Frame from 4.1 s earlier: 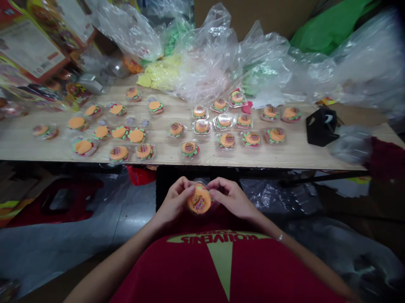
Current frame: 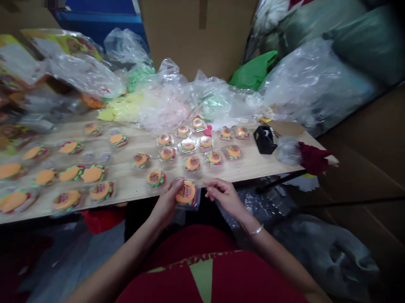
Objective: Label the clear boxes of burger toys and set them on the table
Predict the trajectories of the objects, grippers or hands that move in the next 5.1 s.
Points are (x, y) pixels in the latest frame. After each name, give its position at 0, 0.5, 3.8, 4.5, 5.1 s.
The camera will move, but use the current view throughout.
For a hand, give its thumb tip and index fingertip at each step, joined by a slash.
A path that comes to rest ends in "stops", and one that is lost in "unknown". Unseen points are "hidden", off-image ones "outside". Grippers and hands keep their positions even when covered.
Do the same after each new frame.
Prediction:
clear box with burger toy: (187, 193) (184, 194) (144, 144) stops
clear box with burger toy: (118, 140) (118, 140) (170, 247) (174, 258) (176, 231)
left hand: (185, 181)/(186, 183) (181, 184)/(182, 182) (151, 245)/(160, 233) (148, 291)/(167, 225) (159, 227)/(168, 218)
right hand: (209, 188)/(206, 185) (198, 195)/(203, 194) (191, 194)/(171, 183) (192, 269)/(176, 222) (183, 236)/(181, 209)

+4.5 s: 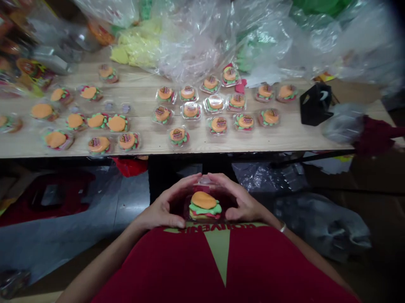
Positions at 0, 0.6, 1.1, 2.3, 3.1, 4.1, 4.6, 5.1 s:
clear box with burger toy: (204, 206) (198, 188) (194, 189) (182, 193) (176, 195) (207, 196) (209, 209) (211, 212)
left hand: (184, 227)/(196, 178) (186, 179)/(193, 173) (187, 178)/(193, 175) (187, 215)/(196, 213) (185, 188)/(189, 186) (194, 194)/(189, 193) (198, 198)/(196, 197) (201, 198)/(196, 202)
right hand: (226, 219)/(206, 177) (211, 190)/(208, 167) (209, 182)/(204, 174) (193, 172)/(191, 181) (201, 189)/(193, 187) (214, 176)/(216, 182) (215, 195)/(210, 195) (204, 197)/(204, 199)

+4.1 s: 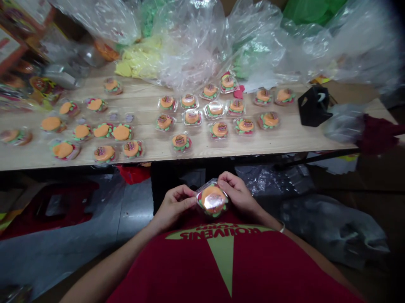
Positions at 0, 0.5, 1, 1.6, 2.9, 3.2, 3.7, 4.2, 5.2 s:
clear box with burger toy: (212, 199) (210, 209) (210, 214) (202, 167) (200, 165) (205, 163) (199, 140) (190, 142) (143, 100)
left hand: (198, 199)/(193, 197) (203, 202)/(201, 201) (205, 202)/(200, 206) (206, 163)/(204, 160) (218, 157)/(206, 149) (223, 152)/(214, 147) (206, 126)/(200, 129) (186, 133)/(181, 134) (110, 169)/(113, 166)
right hand: (217, 180)/(220, 186) (219, 198)/(215, 199) (209, 201)/(209, 203) (221, 171)/(220, 184) unknown

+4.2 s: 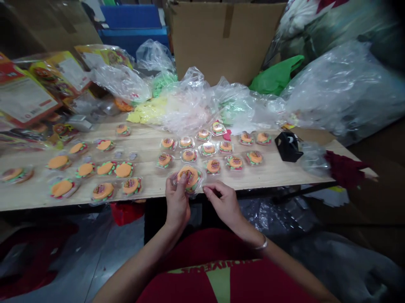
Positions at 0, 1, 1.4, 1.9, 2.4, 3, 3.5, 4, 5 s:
clear box with burger toy: (188, 178) (150, 141) stops
clear box with burger toy: (131, 186) (131, 186) (133, 188) (145, 181) (153, 176) stops
clear box with burger toy: (124, 170) (124, 170) (124, 170) (124, 170) (128, 169) (177, 247) (187, 255) (189, 249) (192, 237)
left hand: (186, 175)/(181, 175) (110, 208)/(112, 205) (125, 198)/(126, 195) (106, 196)/(98, 186) (106, 175)/(109, 176) (156, 247)/(166, 229) (177, 237)/(180, 237) (170, 260)/(179, 223) (182, 237)/(189, 231)
right hand: (206, 188)/(205, 192) (131, 162)/(133, 160) (131, 189)/(130, 181) (129, 180)/(128, 172) (128, 164)/(127, 160) (181, 234)/(168, 232) (196, 245)/(184, 237) (201, 245)/(189, 235) (201, 232)/(193, 229)

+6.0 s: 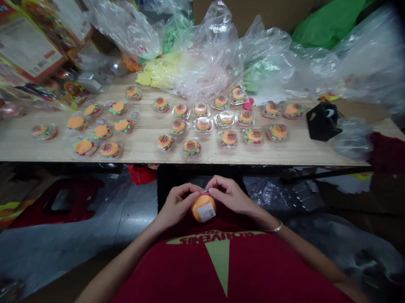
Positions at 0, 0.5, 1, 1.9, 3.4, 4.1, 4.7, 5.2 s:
clear box with burger toy: (204, 207) (209, 210) (212, 219) (208, 207) (208, 201) (213, 211) (209, 207) (217, 192)
left hand: (201, 195)/(204, 198) (198, 201)/(200, 205) (207, 206)/(205, 211) (198, 193)/(196, 199) (197, 187)/(206, 188) (205, 198)/(215, 197) (194, 220)/(202, 188) (207, 183)/(202, 190)
right hand: (210, 193)/(209, 196) (215, 201)/(210, 201) (210, 207)/(210, 208) (218, 193)/(214, 194) (221, 188)/(217, 189) (221, 196)/(220, 199) (217, 192)/(219, 196) (226, 184)/(222, 186)

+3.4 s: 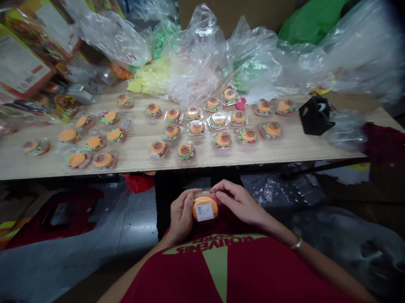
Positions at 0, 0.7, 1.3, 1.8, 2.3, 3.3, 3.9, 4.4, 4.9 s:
clear box with burger toy: (204, 207) (210, 216) (206, 213) (213, 197) (210, 205) (215, 205) (222, 199) (230, 200) (230, 196)
left hand: (192, 193)/(202, 193) (200, 204)/(211, 202) (191, 228)/(198, 193) (202, 188)/(197, 195) (205, 191)/(209, 195) (212, 188)/(208, 197) (219, 183)/(214, 191) (233, 185)/(227, 193) (232, 179)/(221, 188)
right hand: (217, 192)/(212, 194) (218, 200)/(217, 203) (214, 196)/(216, 199) (222, 187)/(218, 189) (219, 192)/(214, 191) (229, 214)/(222, 197) (236, 205)/(235, 200) (312, 126)/(305, 127) (333, 112)/(331, 114)

